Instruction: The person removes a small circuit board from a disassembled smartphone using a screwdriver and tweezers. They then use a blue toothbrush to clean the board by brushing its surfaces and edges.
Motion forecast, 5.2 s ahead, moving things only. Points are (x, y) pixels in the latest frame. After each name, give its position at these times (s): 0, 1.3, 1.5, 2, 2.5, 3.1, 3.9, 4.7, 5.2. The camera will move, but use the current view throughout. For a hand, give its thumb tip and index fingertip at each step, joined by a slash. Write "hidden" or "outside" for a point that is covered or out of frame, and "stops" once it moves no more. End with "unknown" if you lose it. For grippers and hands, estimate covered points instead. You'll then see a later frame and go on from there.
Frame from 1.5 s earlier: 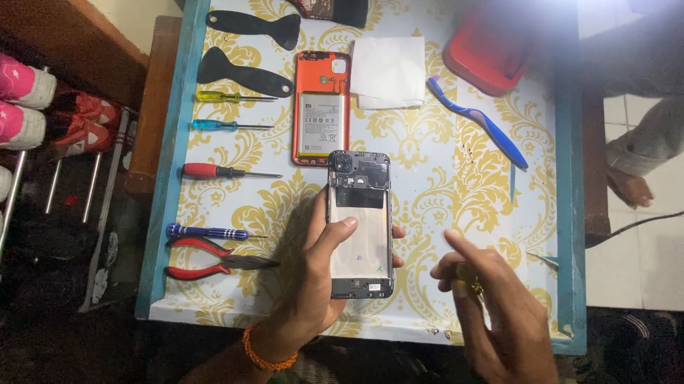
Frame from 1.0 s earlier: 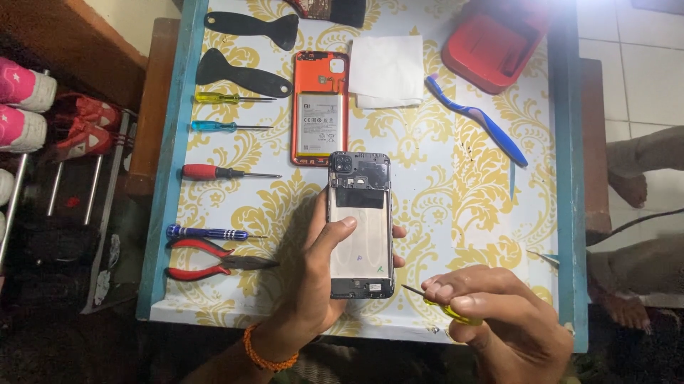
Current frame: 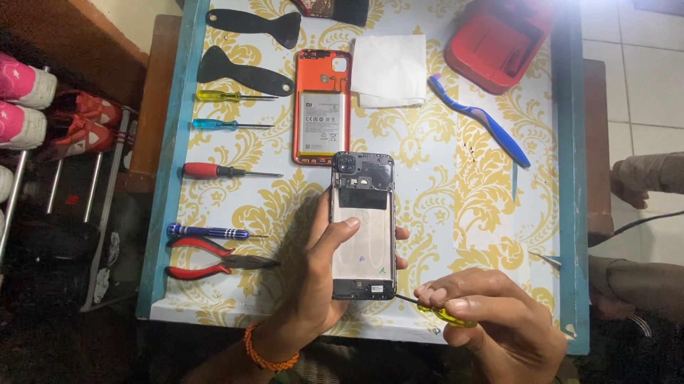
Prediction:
black opened smartphone chassis: (363, 226) (404, 253) (401, 253) (396, 252) (387, 246) (385, 247) (398, 255) (375, 199) (337, 221)
yellow-handled screwdriver: (440, 311) hidden hidden hidden (497, 177) (512, 196) hidden (431, 289) (442, 277)
small black circuit board module: (364, 290) (388, 322) (386, 319) (383, 318) (376, 313) (376, 320) (370, 324) (319, 156) (319, 151)
left hand: (357, 219)/(371, 195) (428, 274)/(431, 268) (420, 267)/(429, 261) (411, 256)/(434, 237) (388, 243)/(379, 184) (380, 241)/(390, 201) (392, 255)/(403, 198) (299, 198)/(344, 178) (282, 193)/(374, 186)
right hand: (457, 338)/(452, 307) (471, 290)/(457, 268) (431, 276)/(423, 261) (444, 254)/(448, 256) (477, 180)/(485, 179) (484, 186)/(485, 185) (461, 216)/(448, 197) (422, 250)/(418, 225) (354, 283)/(357, 288)

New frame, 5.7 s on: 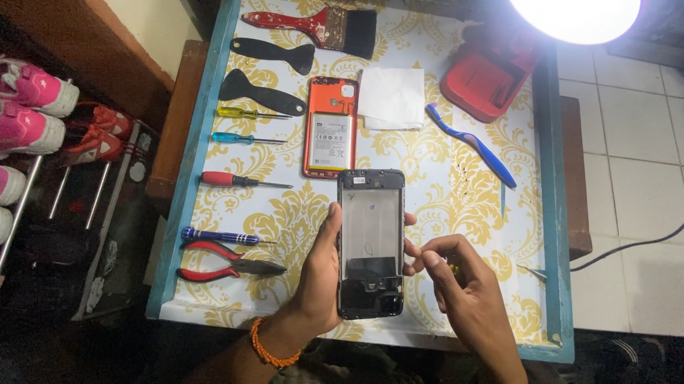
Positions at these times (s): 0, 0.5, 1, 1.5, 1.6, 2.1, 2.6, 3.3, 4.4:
black opened smartphone chassis: (371, 243) (388, 260) (388, 260) (389, 259) (389, 259) (399, 282) (402, 234) (366, 207) (350, 230)
yellow-handled screwdriver: (453, 269) (464, 256) (464, 256) (463, 255) (464, 255) (470, 264) (472, 277) (424, 280) hidden
small black circuit board module: (371, 179) (397, 197) (398, 201) (398, 200) (398, 200) (430, 229) (464, 224) (405, 259) (357, 304)
left hand: (335, 205)/(408, 218) (355, 217)/(428, 244) (356, 222)/(430, 244) (355, 221)/(432, 243) (355, 221)/(430, 244) (392, 236)/(432, 297) (343, 199)/(376, 202) (308, 188)/(349, 164) (314, 191)/(389, 207)
right hand: (427, 253)/(422, 263) (439, 243)/(429, 240) (437, 249)/(432, 242) (437, 248)/(431, 242) (436, 248)/(431, 241) (457, 241)/(440, 220) (470, 229)/(468, 230) (400, 266)/(415, 226) (376, 300)/(363, 290)

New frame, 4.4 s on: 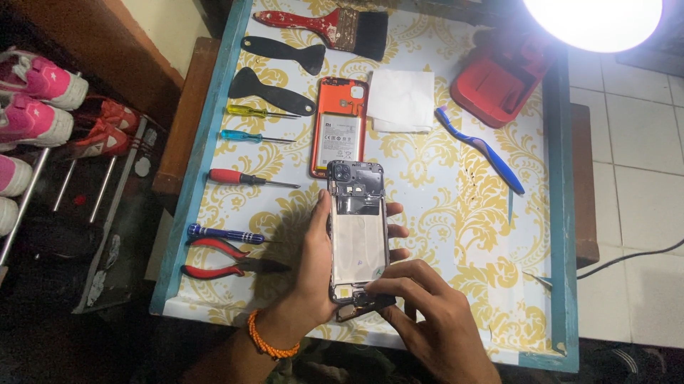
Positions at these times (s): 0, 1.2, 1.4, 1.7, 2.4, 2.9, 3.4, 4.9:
black opened smartphone chassis: (358, 231) (384, 244) (385, 244) (390, 238) (395, 193) (398, 199) stops
small black circuit board module: (363, 306) (441, 241) (446, 242) (464, 239) (472, 236) (452, 230) (442, 229) (446, 226)
left hand: (322, 192)/(397, 210) (372, 224)/(380, 203) (376, 225)/(383, 201) (379, 218)/(376, 187) (390, 192)/(380, 148) (407, 194)/(380, 150) (405, 184)/(379, 151) (393, 179)/(372, 154)
right hand: (383, 303)/(369, 292) (464, 258)/(461, 241) (469, 259)/(466, 240) (488, 258)/(484, 239) (494, 257)/(492, 240) (463, 257)/(460, 231) (449, 255)/(443, 227) (455, 248)/(449, 222)

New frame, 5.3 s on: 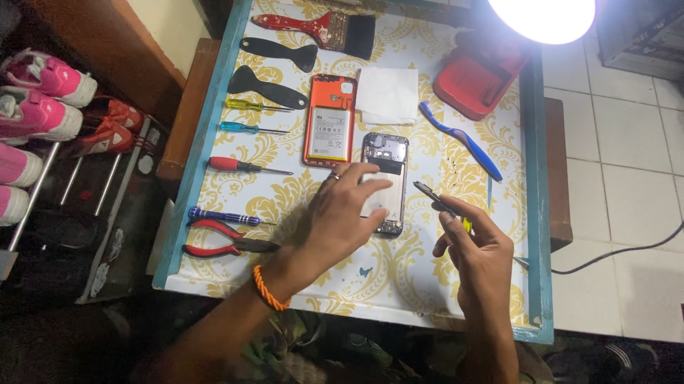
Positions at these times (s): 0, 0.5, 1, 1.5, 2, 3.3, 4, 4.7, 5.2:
yellow-handled screwdriver: (466, 225) (448, 231) (439, 210) (429, 187) (307, 129) hidden (252, 149) stops
small black circuit board module: (435, 199) (417, 205) (377, 216) (383, 230) (386, 238) hidden (376, 228) (397, 221) (402, 229)
left hand: (385, 211)/(389, 182) (381, 206)/(387, 189) (375, 206)/(371, 205) (386, 223)/(386, 217) (389, 228)/(392, 223) (379, 233)/(371, 244) (378, 217)/(388, 216) (397, 225)/(400, 206) (402, 240)/(404, 213)
right hand: (442, 215)/(439, 197) (421, 226)/(419, 205) (451, 229)/(431, 200) (420, 191)/(417, 177) (323, 157)/(313, 154) (224, 169)/(242, 154) (302, 140)/(299, 130) (424, 225)/(422, 215) (434, 234)/(425, 228)

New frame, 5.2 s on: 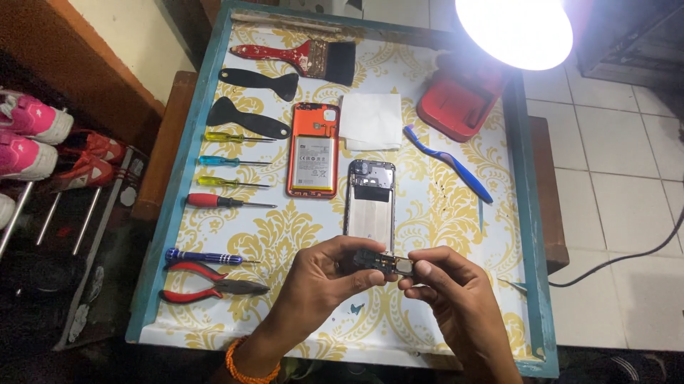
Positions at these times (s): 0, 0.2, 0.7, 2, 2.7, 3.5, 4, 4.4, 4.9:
small black circuit board module: (385, 263) (385, 266) (379, 270) (382, 264) (373, 272) (374, 271) (368, 255) (391, 268) (405, 275)
left hand: (384, 279)/(385, 249) (384, 283)/(384, 253) (384, 286)/(386, 257) (377, 265)/(382, 269) (368, 259)/(374, 247) (362, 274)/(362, 264) (359, 265)/(360, 235) (366, 281)/(346, 247) (368, 290)/(355, 246)
right hand: (419, 266)/(410, 260) (420, 267)/(409, 261) (405, 277)/(411, 267) (403, 275)/(394, 275) (365, 299)/(378, 314) (392, 275)/(389, 259) (401, 275)/(400, 262) (423, 292)/(454, 268) (444, 296)/(473, 282)

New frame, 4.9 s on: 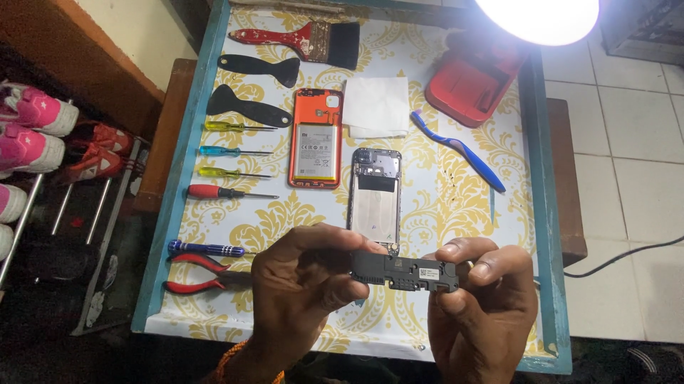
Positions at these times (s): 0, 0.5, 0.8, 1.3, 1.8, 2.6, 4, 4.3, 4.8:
small black circuit board module: (405, 273) (403, 277) (401, 277) (400, 277) (401, 275) (401, 276) (372, 271) (367, 265) (364, 263)
right hand: (447, 295)/(480, 280) (449, 300)/(481, 289) (447, 300)/(480, 289) (447, 301)/(479, 291) (447, 299)/(481, 288) (447, 297)/(481, 290) (372, 294)/(381, 272) (362, 293)/(371, 270) (362, 301)/(376, 273)

